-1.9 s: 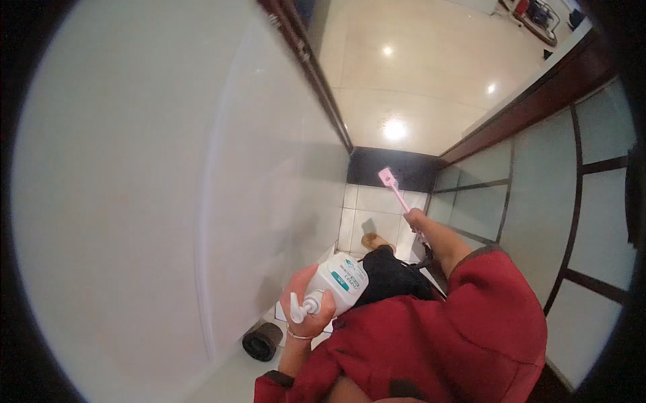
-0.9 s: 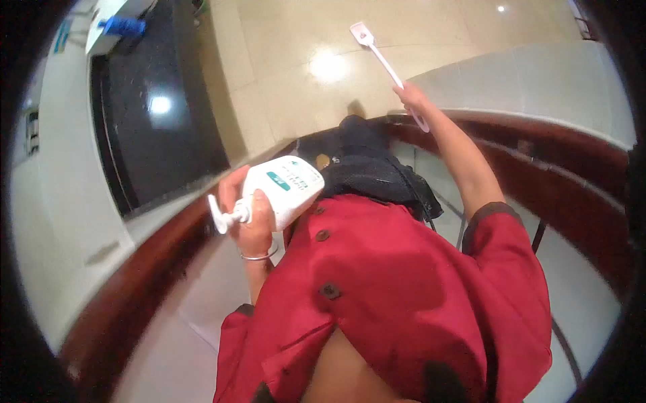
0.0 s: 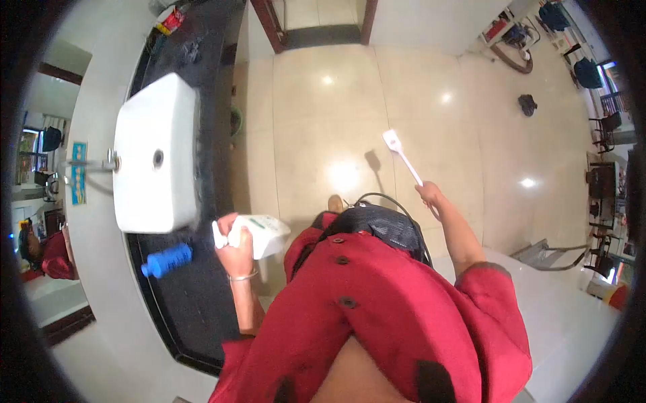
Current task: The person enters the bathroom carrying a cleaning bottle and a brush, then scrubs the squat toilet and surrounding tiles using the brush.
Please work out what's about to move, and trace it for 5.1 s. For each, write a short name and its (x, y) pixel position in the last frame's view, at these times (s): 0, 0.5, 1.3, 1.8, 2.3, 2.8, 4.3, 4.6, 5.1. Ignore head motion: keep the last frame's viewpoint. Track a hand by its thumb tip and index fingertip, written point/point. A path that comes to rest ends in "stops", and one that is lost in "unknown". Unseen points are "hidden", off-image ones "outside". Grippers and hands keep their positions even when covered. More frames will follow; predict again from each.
white pump soap bottle: (258, 235) (364, 372) outside outside outside outside outside stops
pink long-handled toilet brush: (411, 169) (446, 254) outside outside outside outside outside outside outside
left hand: (243, 228)/(237, 218) (351, 372)/(345, 367) outside outside outside outside outside stops
right hand: (415, 185)/(420, 192) (448, 270)/(450, 271) outside outside outside outside outside outside outside

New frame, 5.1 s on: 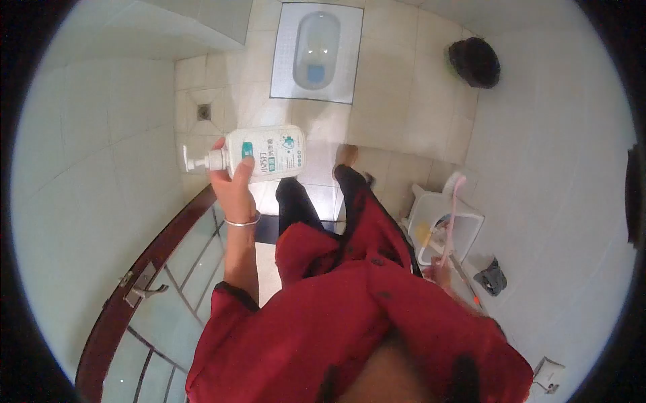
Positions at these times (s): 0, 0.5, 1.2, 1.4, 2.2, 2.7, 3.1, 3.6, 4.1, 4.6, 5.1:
white pump soap bottle: (262, 153) (148, 140) (278, 56) (293, 63) (305, 68) (305, 76) (299, 72) (312, 69) (316, 68) (303, 77) (290, 97)
pink long-handled toilet brush: (449, 227) (267, 125) (341, 69) (341, 75) (366, 61) (359, 92) (339, 99) (388, 71) (395, 93) (398, 63) (355, 44)
left hand: (246, 159)/(225, 139) (144, 144)/(135, 135) (276, 57)/(267, 53) (291, 63)/(283, 61) (307, 72)/(301, 64) (309, 79)/(301, 74) (301, 73)/(293, 69) (312, 71)/(305, 64) (315, 69)/(309, 61) (304, 80)/(296, 72) (293, 101)/(282, 95)
right hand: (435, 256)/(432, 260) (267, 142)/(269, 148) (346, 73)/(353, 75) (350, 78)/(355, 79) (367, 74)/(371, 75) (366, 100)/(370, 100) (352, 103)/(355, 103) (389, 78)/(391, 83) (400, 99)/(404, 102) (395, 70)/(398, 72) (362, 52)/(367, 51)

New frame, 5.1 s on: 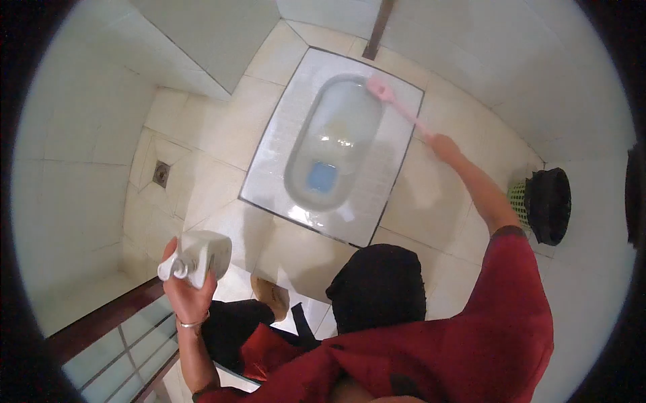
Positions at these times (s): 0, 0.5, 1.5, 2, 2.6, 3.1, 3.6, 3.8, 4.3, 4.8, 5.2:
white pump soap bottle: (204, 256) (171, 233) (152, 205) (131, 222) (146, 252) (159, 290) (164, 320) (165, 321) (182, 325) (175, 321) (183, 298)
pink long-handled toilet brush: (412, 119) (367, 61) (333, 47) (253, 42) (256, 185) (284, 204) (297, 214) (315, 205) (286, 200) (280, 196) (278, 193)
left hand: (210, 271)/(177, 242) (170, 246)/(144, 221) (151, 216)/(133, 197) (132, 233)/(120, 220) (151, 263)/(133, 243) (163, 299)/(144, 278) (173, 327)/(150, 308) (173, 329)/(150, 311) (190, 333)/(166, 314) (184, 329)/(160, 309) (187, 305)/(167, 283)
right hand: (426, 140)/(434, 141) (381, 76)/(388, 79) (347, 58)/(352, 58) (253, 46)/(265, 53) (272, 172)/(280, 174) (296, 212)/(313, 217) (314, 221)/(328, 224) (327, 211)/(337, 210) (311, 213)/(311, 205) (305, 195)/(311, 196) (299, 201)/(305, 196)

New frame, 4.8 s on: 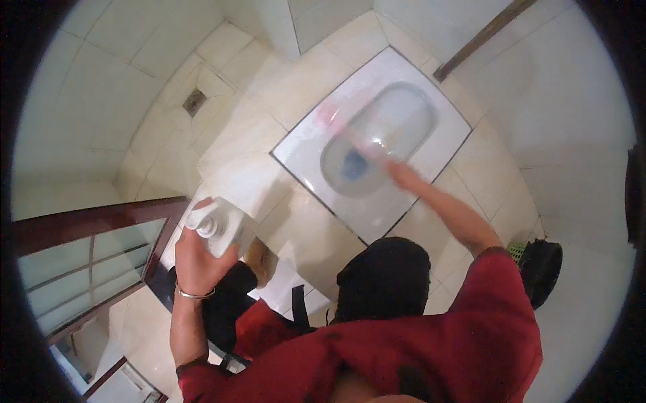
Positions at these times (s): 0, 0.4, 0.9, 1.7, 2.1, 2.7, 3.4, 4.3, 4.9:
white pump soap bottle: (226, 227) (238, 205) (264, 189) (302, 177) (327, 181) (309, 193) (156, 213) (171, 171) (137, 193)
pink long-handled toilet brush: (365, 148) (365, 144) (353, 161) (348, 161) (353, 167) (335, 180) (310, 175) (403, 83) (314, 98)
left hand: (233, 243)/(211, 204) (240, 214)/(224, 178) (269, 199)/(252, 177) (288, 168)/(277, 168) (309, 153)/(284, 157) (298, 188)/(279, 180) (144, 217)/(129, 201) (158, 174)/(140, 157) (131, 200)/(116, 188)
right hand: (394, 156)/(393, 161) (385, 160)/(387, 159) (370, 178)/(374, 182) (343, 179)/(341, 184) (350, 177)/(340, 183) (326, 194)/(322, 193) (333, 185)/(345, 187) (397, 109)/(402, 111) (315, 123)/(319, 112)

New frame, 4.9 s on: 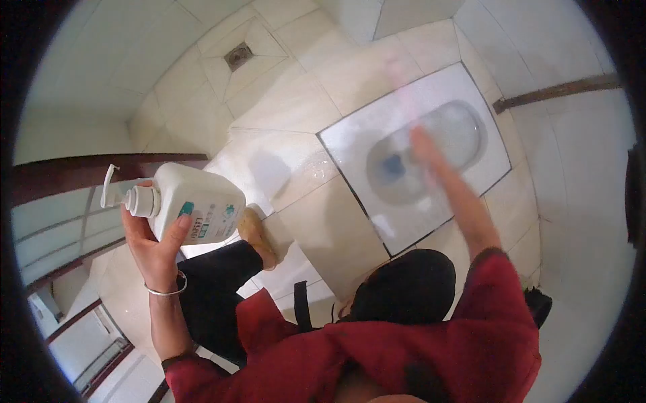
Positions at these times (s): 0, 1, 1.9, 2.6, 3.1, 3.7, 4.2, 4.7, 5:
white pump soap bottle: (194, 205) (131, 221) (152, 251) (152, 228) (143, 221) (159, 235) (187, 221) (236, 198) (258, 238)
pink long-handled toilet brush: (412, 113) (377, 103) (309, 196) (350, 246) (334, 235) (312, 208) (384, 252) (388, 216) (389, 208)
left hand: (185, 218)/(148, 185) (139, 236)/(114, 207) (160, 261)/(130, 230) (156, 239)/(129, 209) (149, 233)/(126, 205) (161, 243)/(135, 218) (186, 231)/(158, 203) (236, 210)/(206, 172) (254, 250)/(219, 211)
right hand: (407, 141)/(410, 128) (366, 126)/(371, 129) (331, 209)/(340, 210) (372, 245)/(378, 238) (359, 244)/(367, 236) (334, 214)/(339, 208) (415, 279)/(421, 270) (402, 231)/(410, 236) (406, 228)/(412, 228)

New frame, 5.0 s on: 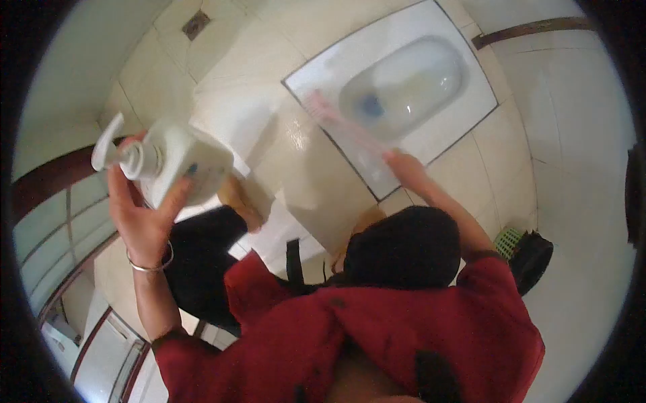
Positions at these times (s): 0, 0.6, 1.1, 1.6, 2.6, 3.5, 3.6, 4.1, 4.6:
white pump soap bottle: (185, 164) (123, 270) (356, 167) (315, 160) (202, 230) (235, 202) (257, 196) (396, 168) (386, 201)
pink long-handled toilet brush: (363, 138) (401, 95) (515, 87) (476, 104) (416, 144) (447, 79) (413, 118) (418, 152) (456, 82)
left hand: (182, 181)/(139, 138) (131, 286)/(72, 235) (352, 197)/(307, 102) (311, 194)/(267, 96) (210, 252)/(158, 196) (226, 248)/(174, 150) (250, 239)/(201, 131) (381, 211)/(381, 91) (376, 236)/(367, 123)
right hand: (387, 158)/(394, 159) (420, 127)/(423, 125) (512, 95)/(509, 100) (473, 115)/(472, 116) (426, 158)/(419, 148) (440, 86)/(432, 84) (419, 122)/(406, 121) (424, 159)/(409, 163) (460, 105)/(459, 86)

